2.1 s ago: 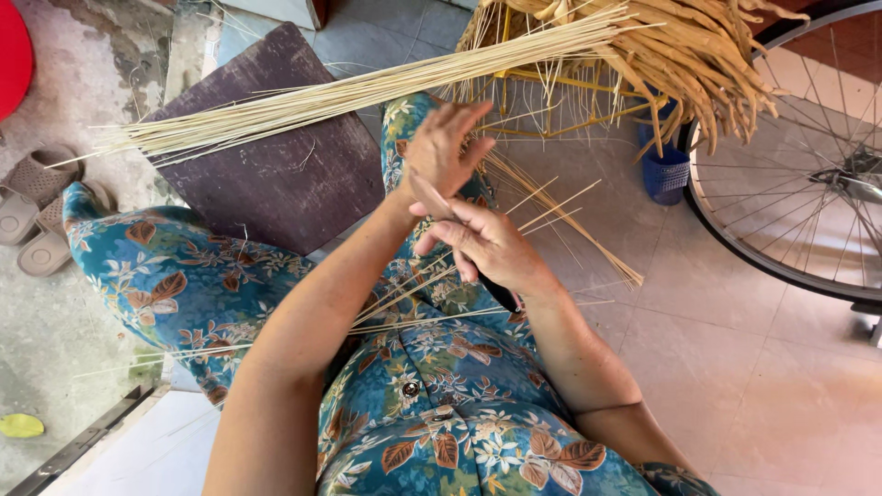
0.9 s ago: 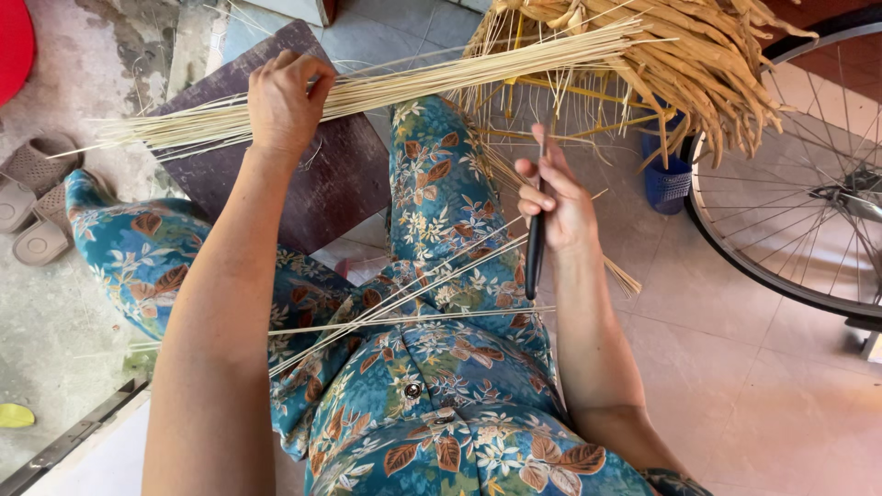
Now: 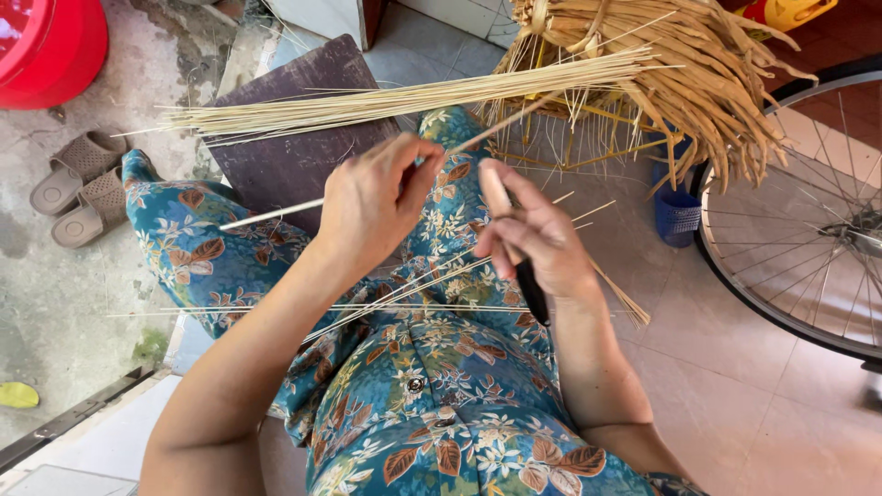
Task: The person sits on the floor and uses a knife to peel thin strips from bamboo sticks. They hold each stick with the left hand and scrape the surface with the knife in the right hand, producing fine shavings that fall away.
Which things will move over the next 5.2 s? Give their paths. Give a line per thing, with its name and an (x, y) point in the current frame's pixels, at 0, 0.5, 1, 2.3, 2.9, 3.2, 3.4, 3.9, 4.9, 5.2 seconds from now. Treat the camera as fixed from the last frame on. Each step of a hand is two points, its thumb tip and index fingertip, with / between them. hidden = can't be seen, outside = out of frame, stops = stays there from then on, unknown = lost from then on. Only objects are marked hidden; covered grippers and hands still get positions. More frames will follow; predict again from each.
black-handled knife: (514, 245) (504, 208) (598, 186) (572, 192) (488, 252) (469, 243) (507, 224) (638, 198) (570, 208) (623, 205)
thin bamboo stick: (418, 161) (441, 181) (379, 222) (365, 227) (369, 228) (401, 210) (396, 212) (261, 229) (376, 219) (194, 221)
left hand: (438, 159)/(431, 156) (376, 224)/(372, 218) (299, 261)/(302, 254) (290, 270)/(285, 262) (359, 240)/(357, 232) (364, 239)/(362, 234) (345, 245)/(343, 238) (250, 242)/(250, 237) (315, 252)/(313, 243) (188, 229)/(191, 218)
right hand: (501, 218)/(493, 166) (493, 176)/(489, 141) (604, 147)/(611, 119) (570, 155)/(571, 121) (472, 228)/(460, 169) (447, 221)/(431, 185) (491, 189)/(486, 151) (646, 143)/(659, 101) (573, 164)/(570, 127) (640, 154)/(649, 117)

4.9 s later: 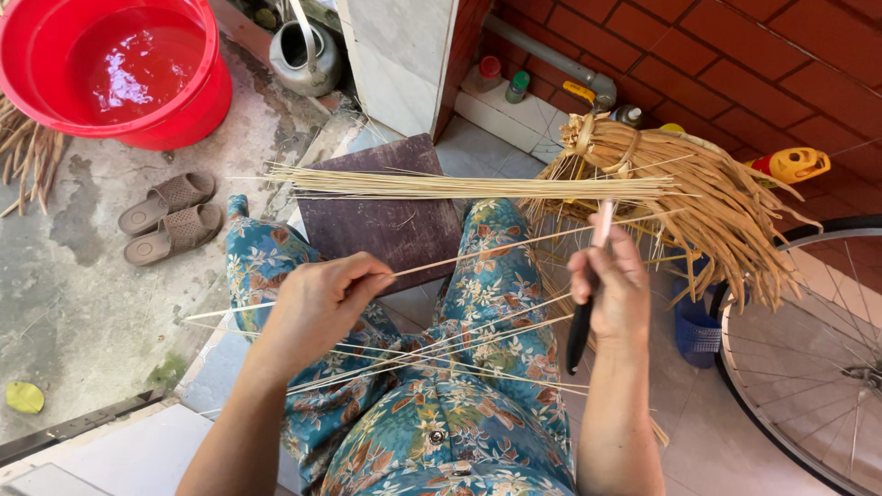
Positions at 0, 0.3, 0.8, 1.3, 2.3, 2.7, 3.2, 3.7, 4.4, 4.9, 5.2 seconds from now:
black-handled knife: (590, 287) (634, 293) (529, 304) (491, 270) (583, 248) (484, 303) (510, 274) (594, 261) (488, 278) (581, 256) (637, 262)
thin bamboo stick: (430, 266) (301, 237) (330, 133) (463, 219) (355, 266) (409, 269) (443, 251) (395, 272) (442, 248) (405, 261) (358, 257)
left hand: (385, 281)/(383, 274) (296, 243)/(299, 235) (274, 156)/(270, 155) (434, 252)/(442, 235) (334, 283)/(344, 279) (418, 274)/(425, 269) (405, 272)/(412, 270) (355, 285)/(365, 282) (398, 275)/(408, 276) (366, 277)/(376, 277) (342, 271)/(353, 274)
right hand: (596, 251)/(596, 221) (651, 253)/(660, 225) (519, 279)/(507, 238) (477, 241)/(467, 206) (588, 211)/(592, 183) (474, 284)/(466, 238) (499, 246)/(489, 221) (608, 219)/(609, 194) (475, 252)/(464, 222) (589, 223)/(585, 198) (652, 223)/(658, 197)

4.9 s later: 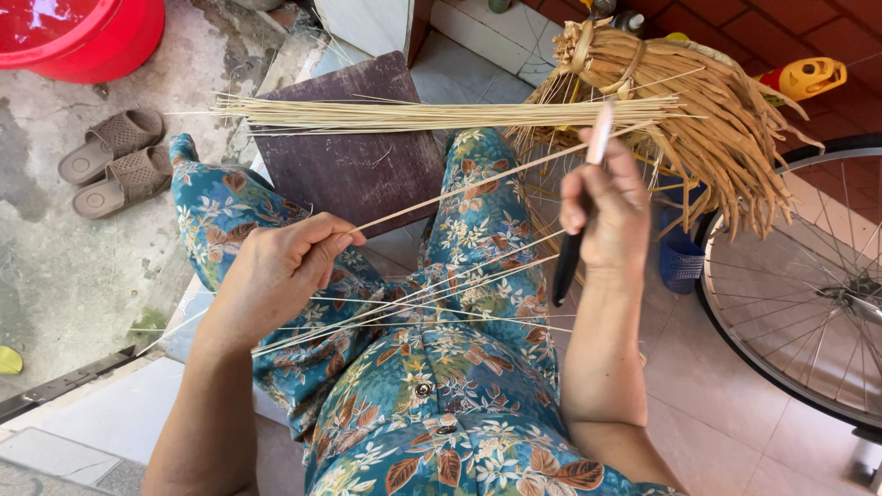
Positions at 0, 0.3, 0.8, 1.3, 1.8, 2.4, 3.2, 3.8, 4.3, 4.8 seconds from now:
black-handled knife: (583, 204) (644, 208) (483, 237) (553, 224) (569, 229) (555, 237) (509, 266) (561, 238) (634, 241) (485, 241)
thin bamboo stick: (386, 219) (332, 217) (421, 208) (346, 242) (348, 216) (365, 244) (386, 246) (374, 245) (354, 213) (416, 210)
left hand: (342, 240)/(354, 238) (315, 234)/(328, 236) (369, 246)/(381, 247) (329, 255)/(344, 254) (321, 242)/(341, 240) (352, 251)/(366, 254) (382, 250)/(398, 252) (360, 253)/(375, 257) (331, 231)/(347, 231) (358, 238)/(370, 239)
right hand: (592, 166)/(588, 137) (663, 163)/(671, 132) (468, 212)/(460, 167) (553, 177)/(548, 143) (577, 192)/(570, 149) (555, 192)/(550, 167) (496, 231)/(487, 188) (565, 194)/(558, 164) (649, 198)/(653, 167) (472, 214)/(461, 178)

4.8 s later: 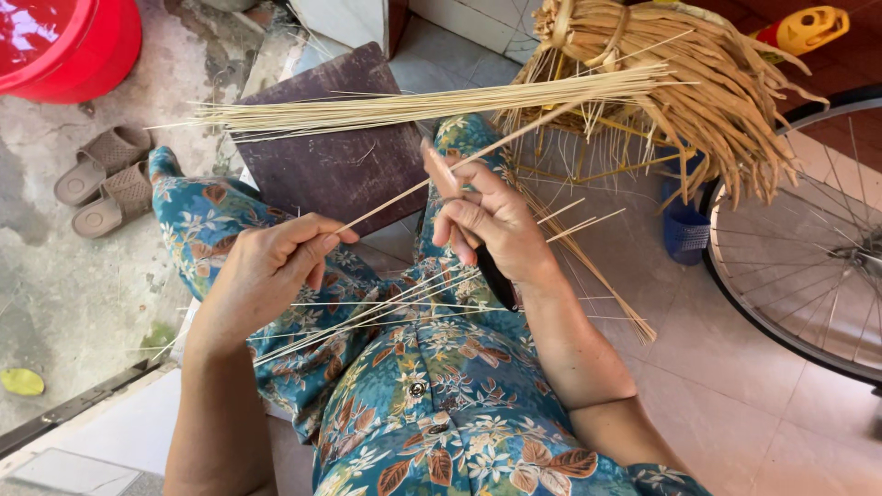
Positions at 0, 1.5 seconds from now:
black-handled knife: (469, 227) (644, 189)
thin bamboo stick: (393, 201) (423, 292)
left hand: (333, 236)/(347, 236) (418, 317)/(416, 272)
right hand: (452, 200)/(437, 162) (668, 149)/(671, 124)

